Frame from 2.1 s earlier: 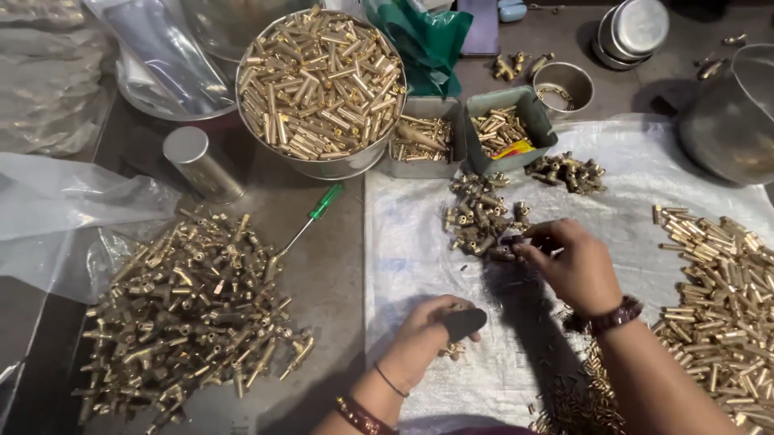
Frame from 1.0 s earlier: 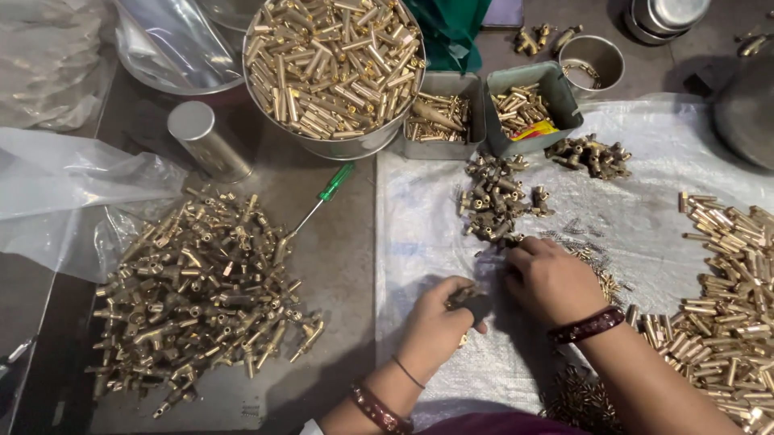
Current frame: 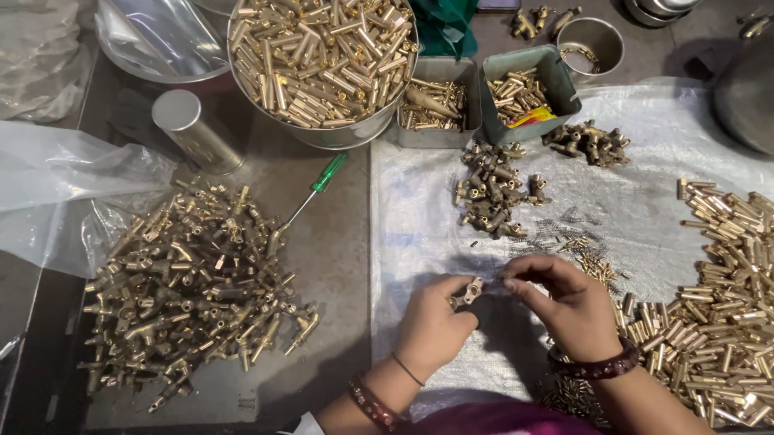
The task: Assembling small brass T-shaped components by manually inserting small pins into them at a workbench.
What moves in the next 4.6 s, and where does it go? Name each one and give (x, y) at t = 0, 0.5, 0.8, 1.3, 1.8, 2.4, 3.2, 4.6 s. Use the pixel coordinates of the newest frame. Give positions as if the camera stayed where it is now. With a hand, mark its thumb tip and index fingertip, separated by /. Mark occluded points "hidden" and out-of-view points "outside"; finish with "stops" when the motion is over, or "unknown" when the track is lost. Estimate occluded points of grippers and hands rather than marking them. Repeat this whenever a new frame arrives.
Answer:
brass T-shaped fitting: (469, 291) (452, 281) (476, 296) (490, 314) (485, 316) (470, 299) (462, 296) (456, 291)
left hand: (473, 312)/(478, 283) (466, 297)/(475, 276) (493, 306)/(493, 297) (493, 335)/(504, 314) (498, 334)/(506, 329) (474, 281)/(487, 299) (461, 264)/(481, 297) (487, 304)/(483, 261)
right hand: (516, 284)/(516, 263) (612, 257)/(629, 255) (623, 300)/(634, 290) (515, 300)/(509, 289) (509, 313)/(504, 301) (558, 269)/(556, 252) (552, 258)/(552, 249) (541, 237)/(531, 216)

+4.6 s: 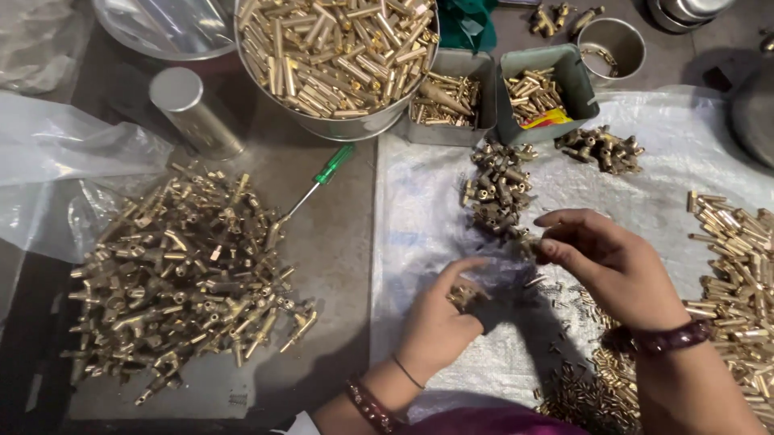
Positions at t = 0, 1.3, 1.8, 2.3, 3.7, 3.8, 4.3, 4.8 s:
brass T-shaped fitting: (525, 242) (489, 301) (486, 308) (430, 248) (449, 278) (460, 282) (462, 288) (466, 288)
pile of brass tubes: (735, 296) (735, 296) (735, 296) (735, 296) outside outside stops
left hand: (492, 312)/(490, 268) (500, 316)/(505, 303) (495, 324)/(504, 302) (434, 263)/(444, 240) (458, 295)/(465, 278) (465, 300)/(471, 282) (466, 306)/(478, 293) (472, 309)/(481, 296)
right hand: (553, 247)/(542, 224) (508, 256)/(514, 243) (508, 306)/(506, 292) (683, 262)/(689, 251) (643, 250)/(649, 238) (630, 239)/(633, 228) (617, 185)/(630, 175) (605, 200)/(618, 184)

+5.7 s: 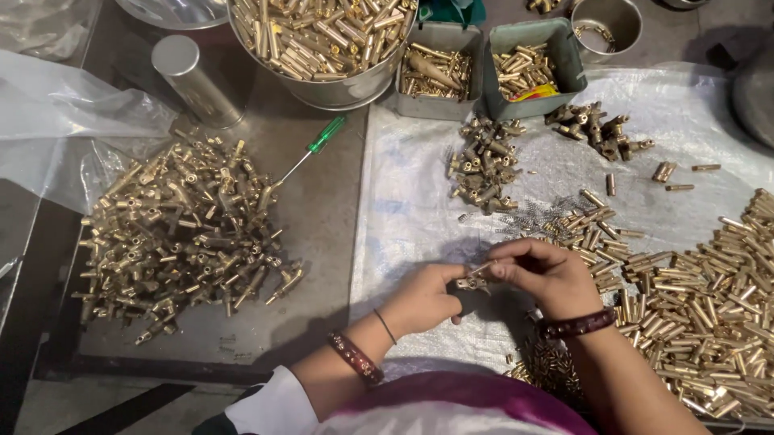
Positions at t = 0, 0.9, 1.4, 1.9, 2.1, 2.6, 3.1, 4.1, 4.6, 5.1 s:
brass T-shaped fitting: (472, 283) (454, 288) (449, 284) (450, 279) (451, 282) hidden hidden hidden hidden hidden
brass T-shaped fitting: hidden hidden hidden (497, 205) (497, 205) (505, 197) (446, 259) (453, 263) stops
left hand: (459, 302)/(480, 287) (470, 273)/(475, 291) (460, 256)/(466, 283) (440, 258)/(458, 269) (445, 261)/(460, 273) (465, 266)/(460, 289) (466, 272)/(471, 264) (464, 285)/(466, 270) (463, 289)/(470, 273) (463, 287)/(477, 265)
right hand: (502, 269)/(496, 256) (551, 238)/(550, 226) (539, 251)/(535, 239) (463, 278)/(464, 264) (463, 281)/(462, 267) (504, 202)/(513, 189) (525, 210)/(528, 202) (476, 269)/(477, 256) (535, 204)/(540, 200) (519, 236)/(513, 213)

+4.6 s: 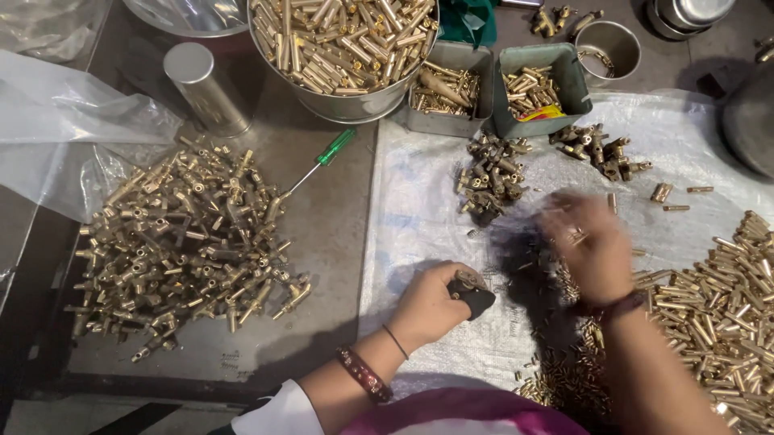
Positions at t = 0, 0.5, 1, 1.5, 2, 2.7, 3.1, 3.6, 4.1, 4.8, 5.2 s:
brass T-shaped fitting: (468, 282) (468, 279) (472, 282) (474, 299) (462, 292) (458, 286) (454, 278) (450, 277) (451, 278) hidden hidden
brass T-shaped fitting: hidden hidden hidden hidden hidden hidden (483, 212) (483, 212) (483, 212) (483, 212) (480, 240)
left hand: (473, 303)/(480, 287) (474, 301)/(488, 280) (470, 303)/(476, 290) (479, 282)/(488, 292) (475, 278)/(483, 293) (473, 262)/(478, 291) (455, 247)/(466, 271) (444, 241)/(460, 268) (444, 256)/(461, 267) (464, 262)/(464, 288) (461, 276)/(469, 253)
right hand: (545, 221)/(549, 217) (528, 252)/(522, 229) (496, 275)/(487, 262) (491, 294)/(487, 262) (546, 196)/(549, 189) (554, 204)/(557, 196) (487, 270)/(483, 252) (474, 280)/(469, 263) (467, 277)/(467, 265) (515, 210)/(522, 193) (503, 229)/(504, 216)

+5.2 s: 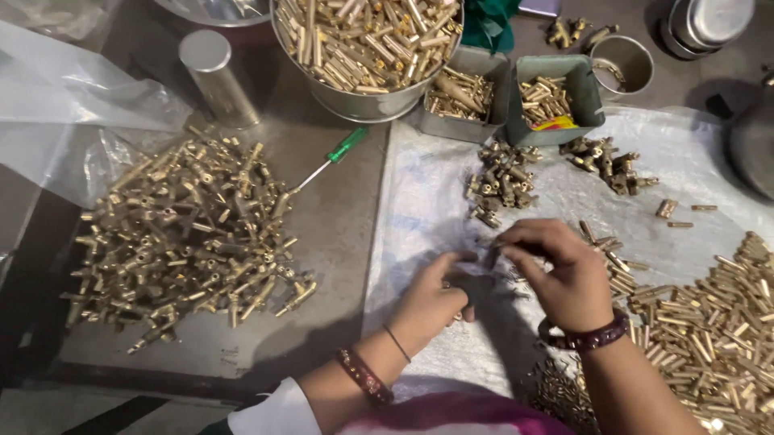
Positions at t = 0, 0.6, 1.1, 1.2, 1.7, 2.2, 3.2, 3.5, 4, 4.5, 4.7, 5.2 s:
brass T-shaped fitting: (492, 254) (464, 278) (468, 282) (471, 279) (477, 279) (483, 290) (465, 297) (462, 297) (463, 294) stops
left hand: (470, 289)/(479, 265) (473, 295)/(488, 275) (476, 302)/(487, 280) (479, 296)/(491, 279) (479, 300)/(493, 286) (479, 311)/(489, 301) (474, 286)/(486, 293) (473, 278)/(479, 295) (473, 274)/(479, 291) (475, 271)/(480, 292) (473, 272)/(479, 292) (461, 261)/(478, 275)
right hand: (516, 244)/(518, 231) (495, 253)/(496, 241) (498, 282)/(491, 274) (552, 230)/(554, 220) (546, 252)/(547, 242) (502, 278)/(494, 273) (592, 268)/(594, 258) (563, 282)/(563, 270) (563, 282)/(565, 265) (559, 271)/(568, 262) (520, 284)/(516, 269) (480, 291)/(482, 276)

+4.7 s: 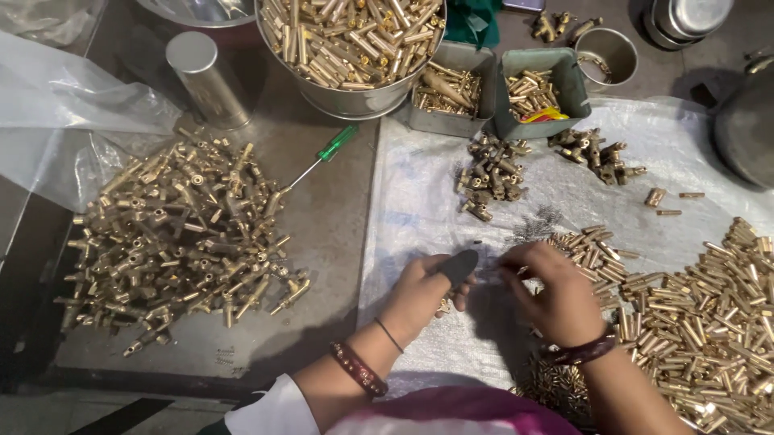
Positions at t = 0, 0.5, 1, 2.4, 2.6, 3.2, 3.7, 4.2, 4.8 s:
brass T-shaped fitting: (456, 285) (453, 281) (452, 280) (451, 279) (451, 279) (450, 277) (452, 280) (452, 284) (473, 317)
left hand: (464, 264)/(471, 283) (452, 253)/(470, 267) (454, 249)/(468, 269) (451, 254)/(467, 274) (450, 253)/(467, 274) (447, 246)/(464, 275) (447, 256)/(464, 268) (453, 248)/(468, 280) (483, 265)/(519, 280)
right hand: (512, 274)/(507, 259) (472, 283)/(473, 267) (468, 286)/(471, 275) (469, 287)/(472, 276) (469, 286)/(472, 275) (474, 282)/(476, 272) (473, 288)/(473, 270) (504, 276)/(505, 265) (488, 301)/(473, 298)

